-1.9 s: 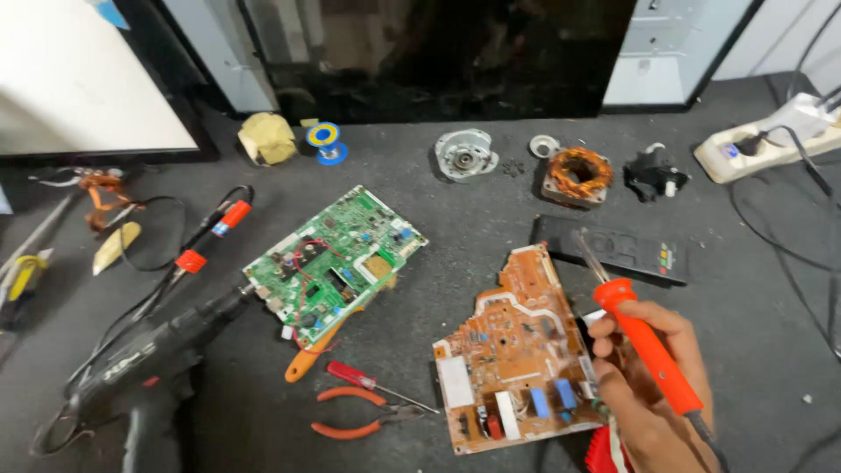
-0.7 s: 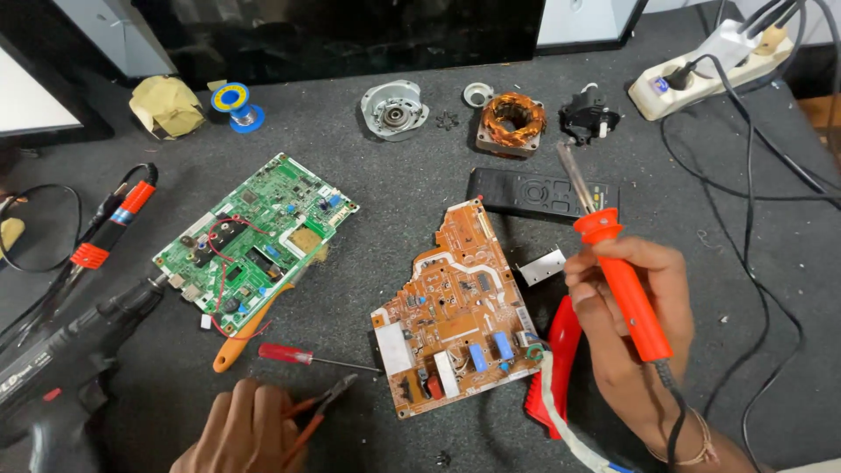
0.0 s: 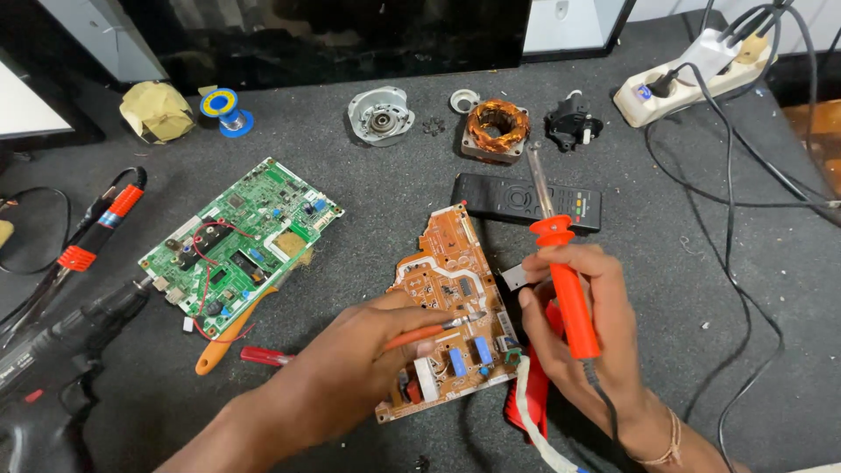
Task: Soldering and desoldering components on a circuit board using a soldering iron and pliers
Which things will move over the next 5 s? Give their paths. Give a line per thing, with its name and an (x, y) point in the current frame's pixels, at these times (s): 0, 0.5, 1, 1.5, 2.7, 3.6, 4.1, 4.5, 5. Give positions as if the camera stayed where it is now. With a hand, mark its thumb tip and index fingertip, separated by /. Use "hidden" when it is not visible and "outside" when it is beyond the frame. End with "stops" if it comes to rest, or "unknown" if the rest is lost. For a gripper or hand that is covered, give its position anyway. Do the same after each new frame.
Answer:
orange-handled soldering iron: (564, 265) (528, 269) (524, 277) (524, 279) (536, 275) (538, 280) (562, 292) (573, 292) (663, 283)
broken brown circuit board with green underside: (448, 313) (448, 313) (448, 313) (448, 313) (448, 313) (448, 313) (448, 313) (440, 303) (410, 260)
orange-handled cutting pliers: (426, 331) (453, 313) (462, 305) (476, 304) (444, 297) (291, 354) (295, 367) (266, 386) (266, 386)
left hand: (422, 346)/(448, 337) (435, 324)/(439, 308) (440, 334)/(452, 297) (456, 330)/(469, 294) (417, 312)/(443, 282) (286, 366)/(305, 324) (332, 405)/(311, 331) (488, 412)/(480, 333) (414, 296)/(411, 242)
right hand: (528, 296)/(549, 260) (505, 306)/(507, 268) (510, 311)/(504, 276) (513, 312)/(504, 272) (520, 299)/(523, 266) (512, 293)/(524, 267) (539, 299)/(557, 285) (548, 297)/(567, 288) (646, 297)/(663, 277)

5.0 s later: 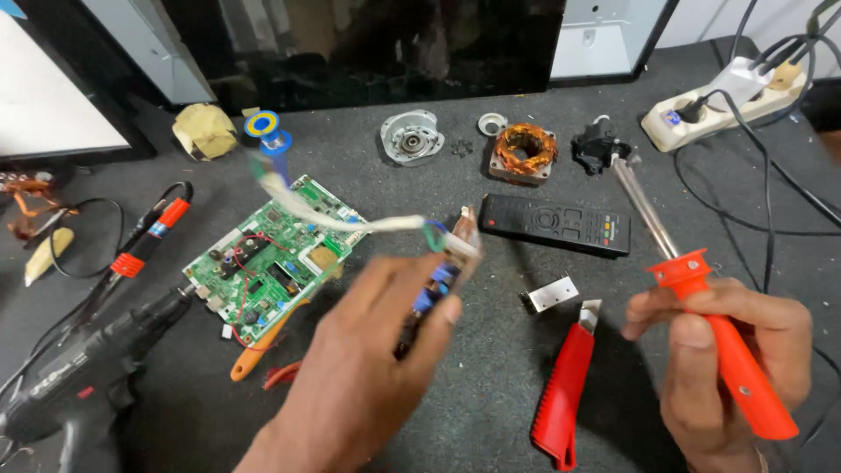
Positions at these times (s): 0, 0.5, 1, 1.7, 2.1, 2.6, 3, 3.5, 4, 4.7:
orange-handled soldering iron: (702, 309) (586, 333) (569, 304) (638, 337) (636, 335) (629, 347) (623, 347) (613, 355) (543, 356) (584, 364)
broken brown circuit board with green underside: (444, 276) (370, 277) (392, 281) (425, 279) (420, 287) (418, 288) (422, 286) (395, 264) (373, 259) (416, 291)
left hand: (451, 311)/(449, 258) (324, 234)/(327, 244) (329, 258)/(349, 249) (371, 324)/(369, 303) (402, 357)/(383, 343) (400, 352)/(390, 345) (363, 352)/(369, 335) (356, 292)/(335, 280) (337, 268)/(324, 255) (380, 335)/(371, 321)
right hand: (685, 322)/(701, 303) (585, 343)/(584, 314) (569, 320)/(570, 284) (642, 322)/(573, 329) (642, 368)/(655, 322) (644, 332)/(582, 330) (637, 339)/(587, 328) (623, 346)/(576, 338) (550, 384)/(536, 346) (587, 408)/(571, 361)

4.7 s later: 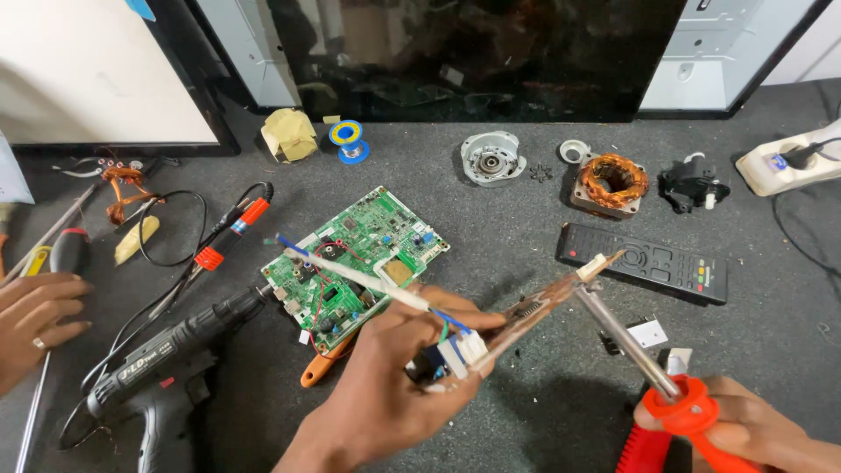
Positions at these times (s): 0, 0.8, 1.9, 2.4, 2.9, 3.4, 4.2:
orange-handled soldering iron: (692, 420) (713, 419) (659, 399) (653, 406) (656, 409) (735, 379) (768, 316)
broken brown circuit board with green underside: (515, 322) (560, 365) (462, 302) (479, 323) (482, 325) (477, 303) (575, 403)
left hand: (489, 368)/(482, 353) (545, 443)/(551, 353) (426, 311)/(422, 270) (426, 317)/(431, 304) (437, 317)/(441, 295) (442, 327)/(457, 291) (538, 469)/(589, 426)
right hand: (695, 470)/(676, 415) outside/(735, 433) (671, 437)/(657, 385) (668, 444)/(647, 401) (680, 463)/(663, 404) (743, 391)/(719, 366) (771, 334)/(786, 299)

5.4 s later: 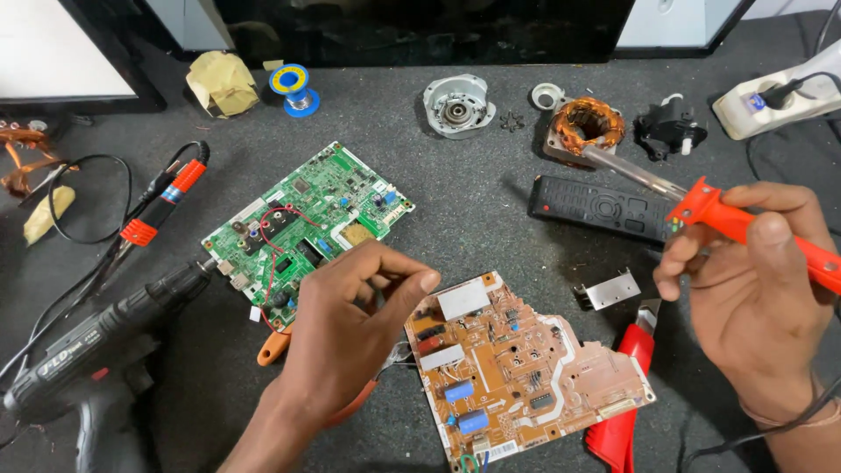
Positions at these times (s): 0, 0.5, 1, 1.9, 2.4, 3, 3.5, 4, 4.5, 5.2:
orange-handled soldering iron: (729, 221) (710, 222) (704, 222) (700, 241) (694, 241) (696, 237) (700, 232) (698, 230) (689, 231) (685, 233)
broken brown circuit board with green underside: (519, 372) (519, 372) (519, 372) (528, 372) (538, 375) (512, 337) (522, 318) (527, 328) (524, 325) (524, 334)
left hand: (432, 279)/(423, 292) (427, 281)/(429, 275) (439, 284)/(438, 284) (473, 322)/(461, 291) (479, 316)/(467, 289) (428, 265)/(447, 250) (418, 267)/(418, 218) (425, 268)/(430, 242) (428, 275)/(427, 242) (438, 291)/(436, 247)
right hand: (767, 225)/(736, 207) (767, 224)/(726, 205) (749, 228)/(714, 215) (727, 242)/(699, 230) (723, 239)/(696, 228) (724, 237)/(699, 225) stops

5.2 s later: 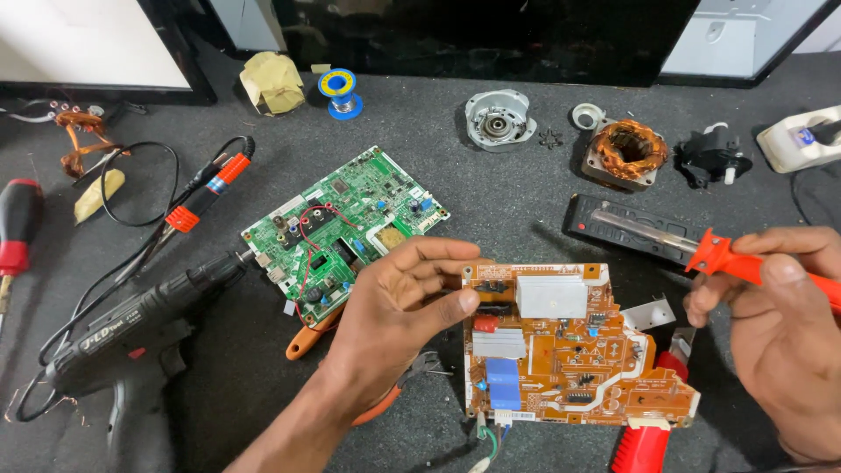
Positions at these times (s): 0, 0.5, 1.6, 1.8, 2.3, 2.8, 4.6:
orange-handled soldering iron: (733, 263) (732, 264) (738, 263) (748, 257) (785, 230) (788, 216) hidden
broken brown circuit board with green underside: (568, 351) (579, 355) (573, 371) (564, 301) (570, 245) (598, 326) (598, 337)
left hand: (479, 301)/(478, 257) (505, 326)/(499, 251) (491, 314)/(504, 278) (445, 275)/(448, 237) (438, 283)/(443, 243) (471, 324)/(500, 371) (490, 358)/(528, 341)
right hand: (778, 267)/(750, 254) (775, 267)/(743, 255) (781, 267)/(749, 255) (800, 258)/(770, 246) (836, 241)/(795, 224) (815, 238)/(799, 212) unknown

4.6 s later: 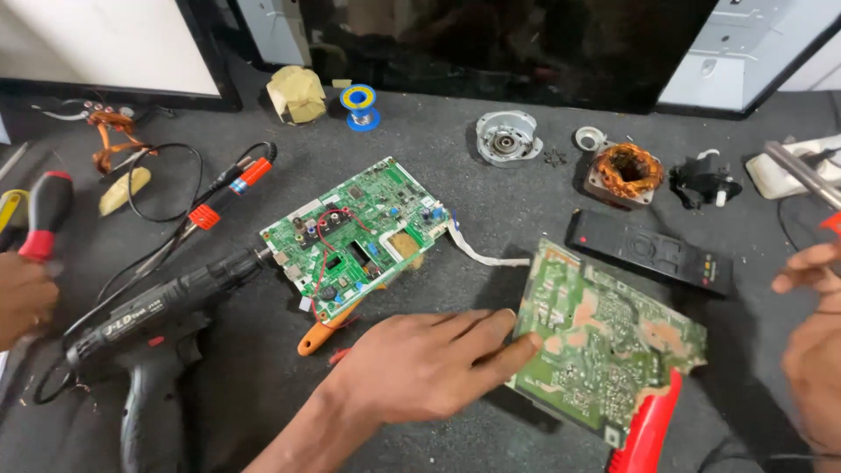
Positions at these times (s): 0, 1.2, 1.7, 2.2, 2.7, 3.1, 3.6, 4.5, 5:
orange-handled soldering iron: hidden (835, 274) (810, 262) outside (753, 359) (695, 356) (684, 355) (687, 342) (678, 349)
broken brown circuit board with green underside: (598, 339) (633, 304) (679, 376) (668, 352) (592, 299) (586, 296) (581, 297) (577, 297) (574, 298)
left hand: (498, 356)/(534, 341) (541, 347)/(549, 328) (584, 422)/(580, 415) (581, 403)/(594, 343) (521, 329)/(517, 293) (517, 331)/(517, 288) (519, 332)/(520, 285) (517, 341)/(523, 288) (517, 341)/(519, 288)

